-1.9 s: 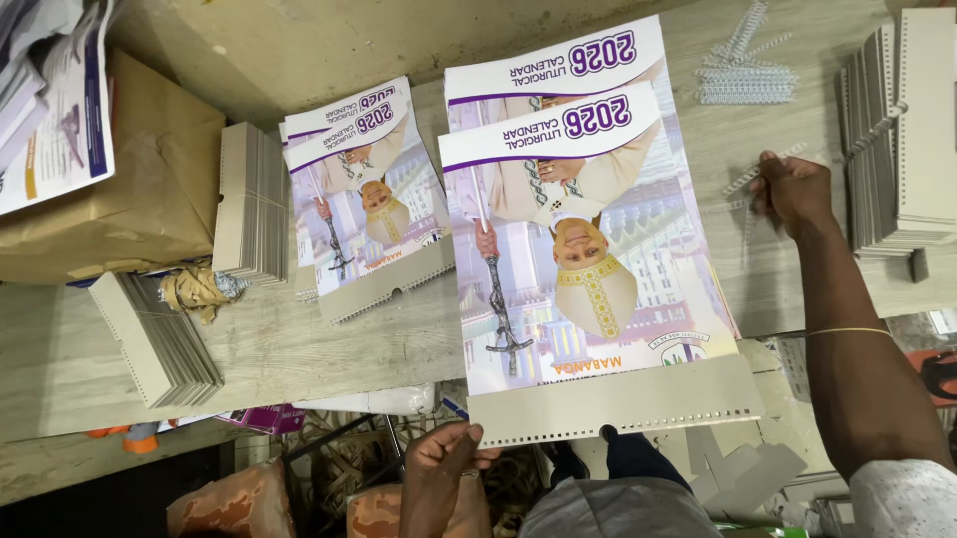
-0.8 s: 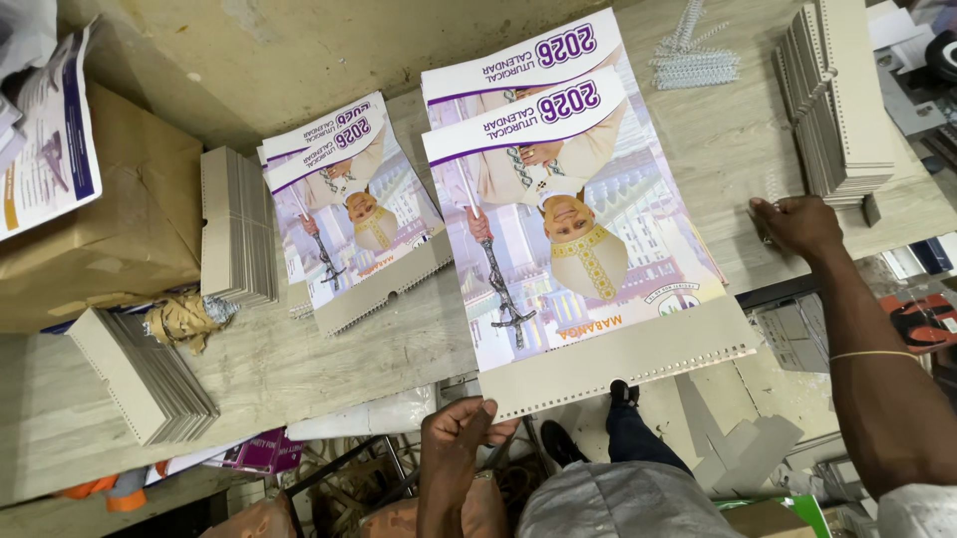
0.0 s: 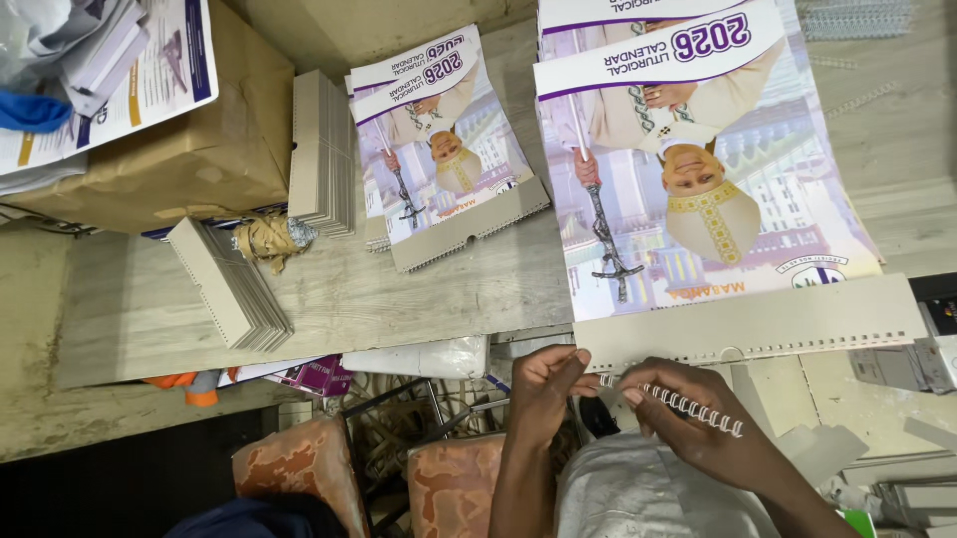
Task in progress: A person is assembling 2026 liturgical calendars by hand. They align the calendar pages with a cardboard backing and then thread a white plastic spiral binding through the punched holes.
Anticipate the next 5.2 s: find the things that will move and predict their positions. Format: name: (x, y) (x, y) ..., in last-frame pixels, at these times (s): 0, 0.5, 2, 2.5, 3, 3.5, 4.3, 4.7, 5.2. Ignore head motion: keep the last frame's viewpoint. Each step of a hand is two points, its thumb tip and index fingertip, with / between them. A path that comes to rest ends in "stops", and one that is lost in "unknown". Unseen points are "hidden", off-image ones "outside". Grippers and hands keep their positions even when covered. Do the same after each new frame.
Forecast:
2026 calendar with grey cardboard strip: (710, 191) (699, 195) (699, 193) (686, 194) (687, 195) (694, 207) (703, 216) (719, 238) (380, 151)
white spiral binding: (676, 403) (636, 402) (630, 368) (608, 375) (614, 379) (621, 388) (628, 387) (642, 416) (367, 325)
white spiral binding: hidden hidden hidden (866, 168) (797, 381) (806, 382) (798, 380) (826, 422) (480, 292)
left hand: (588, 363)/(594, 361) (583, 366)/(593, 366) (642, 375)/(647, 402) (622, 365)/(601, 396) (708, 372)/(714, 386) (729, 391)/(733, 401) (733, 394)/(735, 403) (648, 402)/(651, 460) (371, 318)/(370, 340)
right hand: (628, 403)/(616, 414) (620, 400)/(608, 384) (701, 418)/(708, 476) (839, 109)/(850, 107) (822, 390)/(766, 386) (803, 421)/(757, 394) (848, 376)/(853, 380) (830, 410)/(792, 460) (489, 279)/(474, 332)

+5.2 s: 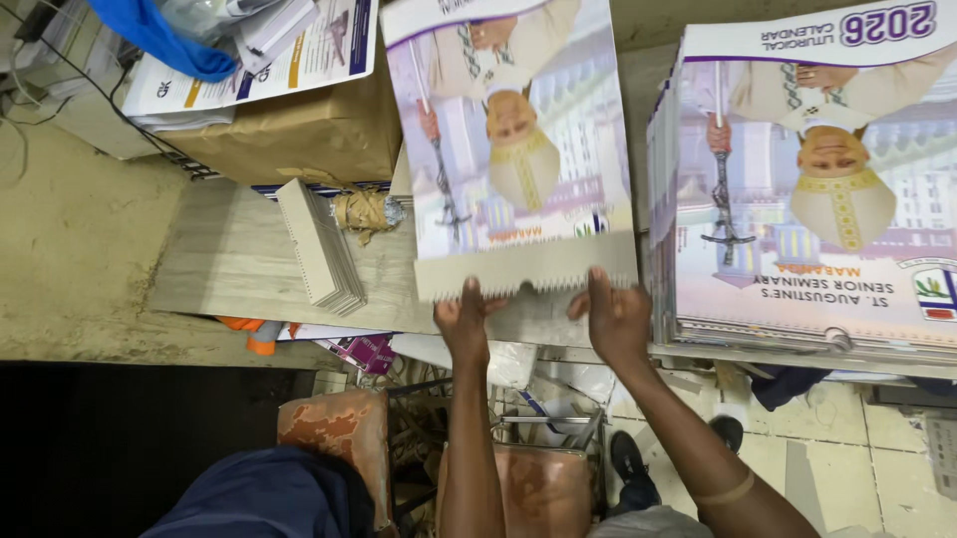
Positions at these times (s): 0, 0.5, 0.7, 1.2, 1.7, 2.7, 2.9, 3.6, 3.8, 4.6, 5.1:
2026 calendar with grey cardboard strip: (516, 134) (552, 157) (553, 157) (533, 134) (533, 132) (552, 130) stops
2026 calendar pages: hidden hidden hidden hidden hidden (851, 169) (851, 169) (851, 169) (845, 166) (831, 170) (827, 171)
white spiral binding: (468, 293) (515, 252) (517, 253) (487, 220) (488, 214) (507, 220) stops
white spiral binding: (583, 284) (610, 237) (611, 237) (576, 220) (570, 213) (587, 216) stops
left hand: (472, 288)/(462, 311) (524, 246)/(537, 271) (522, 248)/(535, 269) (484, 218)/(485, 229) (482, 209)/(483, 229) (876, 344)/(855, 313) (885, 349)/(873, 308) (902, 334)/(875, 307) (921, 347)/(871, 310) (873, 312)/(879, 319) (931, 332)/(872, 317)
right hand: (598, 272)/(570, 321) (618, 224)/(606, 249) (617, 231)/(604, 255) (576, 213)/(572, 233) (568, 209)/(565, 226) outside outside outside outside outside (948, 348)/outside

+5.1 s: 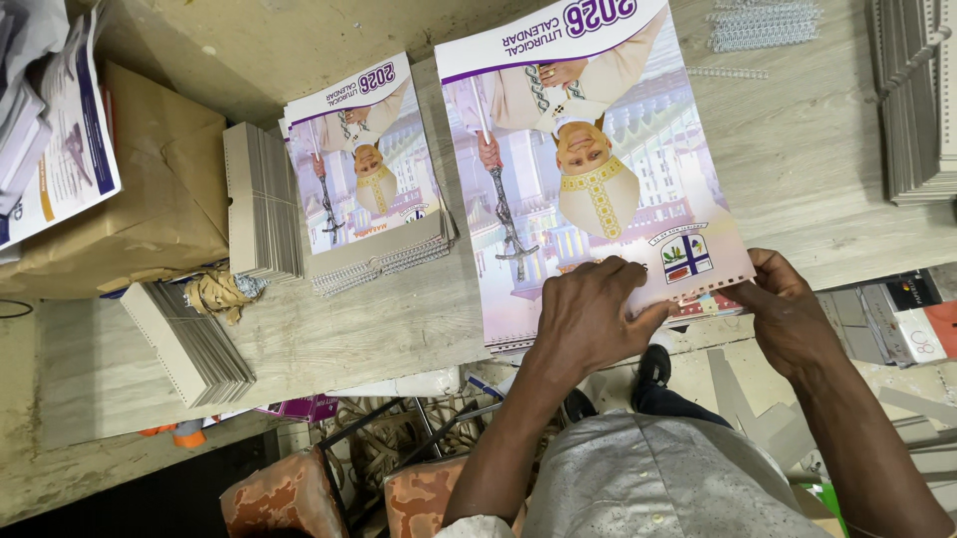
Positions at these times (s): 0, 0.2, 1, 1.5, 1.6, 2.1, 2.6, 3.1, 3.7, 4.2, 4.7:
2026 calendar pages: (586, 164) (586, 163) (586, 163) (585, 161) (584, 161) (577, 157) (629, 233) (624, 247) (602, 256) (608, 252) (612, 252)
left hand: (669, 314)/(630, 307) (663, 313)/(632, 307) (657, 302)/(636, 295) (659, 292)/(634, 294) (635, 272)/(622, 290) (602, 291)/(600, 296) (577, 489)/(568, 533) (536, 421)/(547, 444) (520, 457)/(524, 426) (521, 439)/(525, 420) (518, 422)/(523, 418)
right hand: (722, 297)/(735, 277) (725, 289)/(737, 278) (690, 290)/(692, 270) (680, 292)/(688, 282) (690, 295)/(685, 294) (725, 254)/(666, 265) (752, 280)/(732, 239) (948, 163)/(951, 151) (954, 163)/outside (915, 160)/outside (914, 208)/outside

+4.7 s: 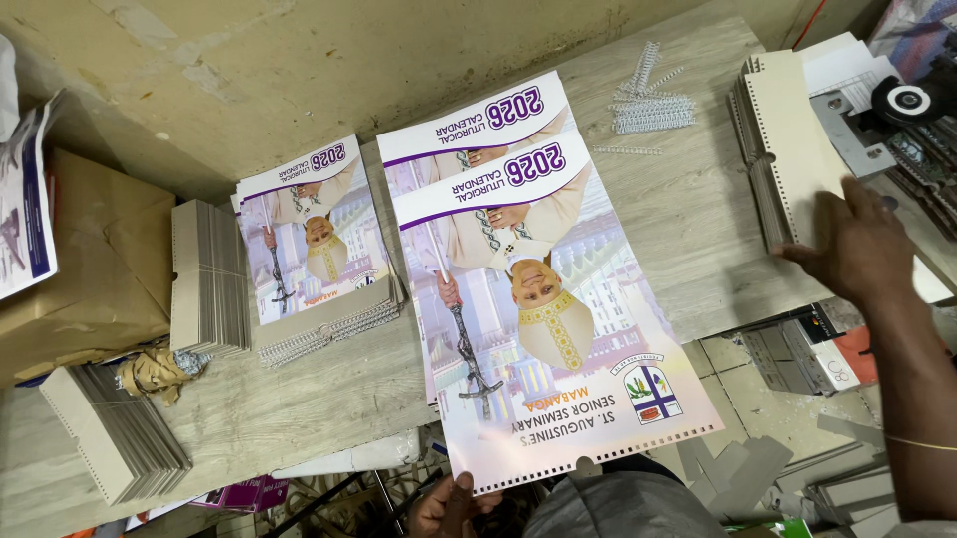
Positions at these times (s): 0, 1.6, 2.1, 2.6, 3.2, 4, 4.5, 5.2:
2026 calendar pages: (546, 306) (547, 287) (543, 288) (543, 293) (541, 298) (537, 294) (547, 296) (537, 293)
grey punched cardboard strip: (808, 149) (549, 442) (562, 427) (568, 422) (556, 444) (544, 455) (569, 451) (555, 446)
white spiral binding: (628, 149) hidden hidden (608, 160) (479, 505) (509, 477) stops
left hand: (466, 481)/(473, 477) (469, 464)/(491, 465) (467, 469)/(484, 467) (462, 477)/(474, 490) (465, 472)/(478, 484) (486, 484)/(485, 468) (481, 479)/(479, 465) (493, 468)/(487, 457)

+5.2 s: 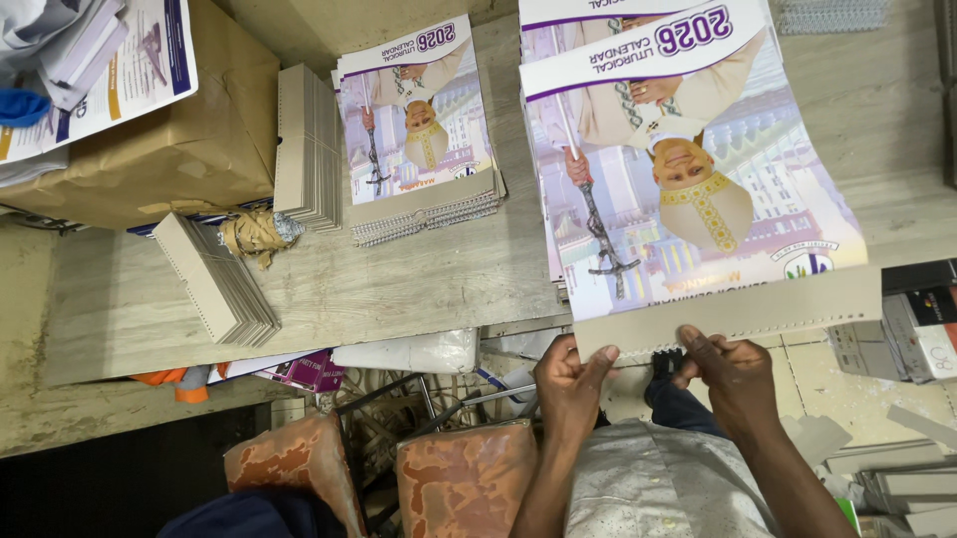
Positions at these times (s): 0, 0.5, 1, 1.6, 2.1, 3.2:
2026 calendar pages: (691, 179) (691, 177) (699, 179) (654, 161) (659, 159) (650, 155)
grey punched cardboard strip: (728, 315) (747, 322) (749, 310) (716, 242) (718, 240) (726, 226)
white spiral binding: (650, 354) (653, 350) (663, 349) (716, 225) (719, 225) (687, 212)
left hand: (611, 354)/(598, 347) (620, 358)/(613, 354) (622, 343)/(619, 352) (651, 361)/(662, 332) (651, 297)/(606, 236) (653, 245)/(659, 229)
right hand: (682, 343)/(686, 377) (656, 364)/(690, 379) (678, 400)/(698, 392) (756, 254)/(750, 233) (742, 253)/(740, 234) (732, 250)/(733, 221)

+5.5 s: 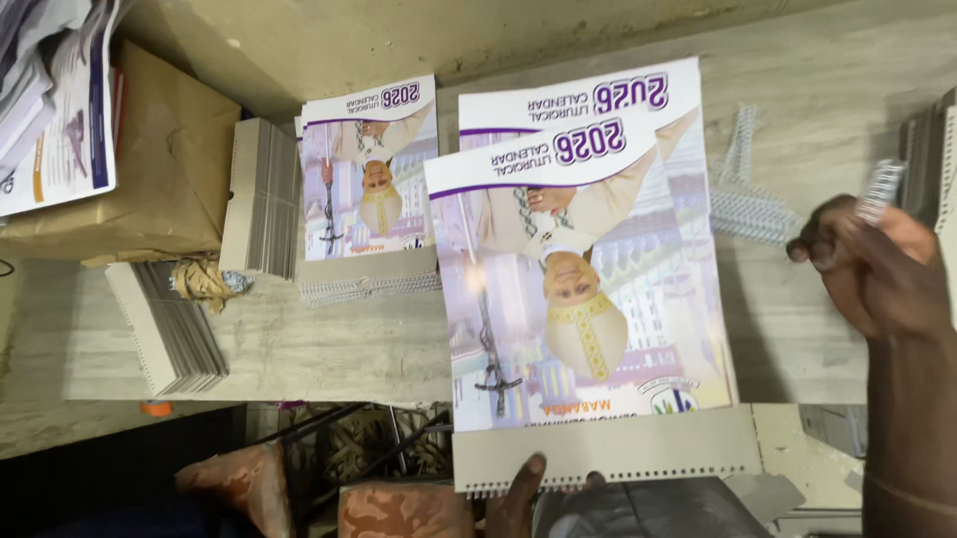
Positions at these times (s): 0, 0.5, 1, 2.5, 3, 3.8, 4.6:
2026 calendar pages: (580, 299) (577, 335) (581, 330) (576, 334) (590, 377) (235, 239) (294, 240)
grey punched cardboard strip: (606, 450) (613, 468) (620, 459) (596, 452) (618, 500) (285, 348) (306, 316)
white spiral binding: (523, 487) (524, 510) (543, 502) (522, 492) (525, 530) (229, 376) (268, 335)
white spiral binding: (879, 191) (703, 531) (692, 508) (667, 499) outside (333, 367) (347, 324)
left hand: (542, 465)/(535, 452) (603, 482)/(631, 501) (640, 494)/(638, 508) (615, 476)/(622, 481) (522, 492)/(524, 512) (258, 340)/(252, 333) (475, 400)/(467, 355)
right hand: (844, 229)/(816, 240) (659, 505)/outside (651, 486)/(690, 529) (714, 456)/(715, 466) (687, 512)/outside (358, 354)/(350, 389) (437, 413)/(439, 404)

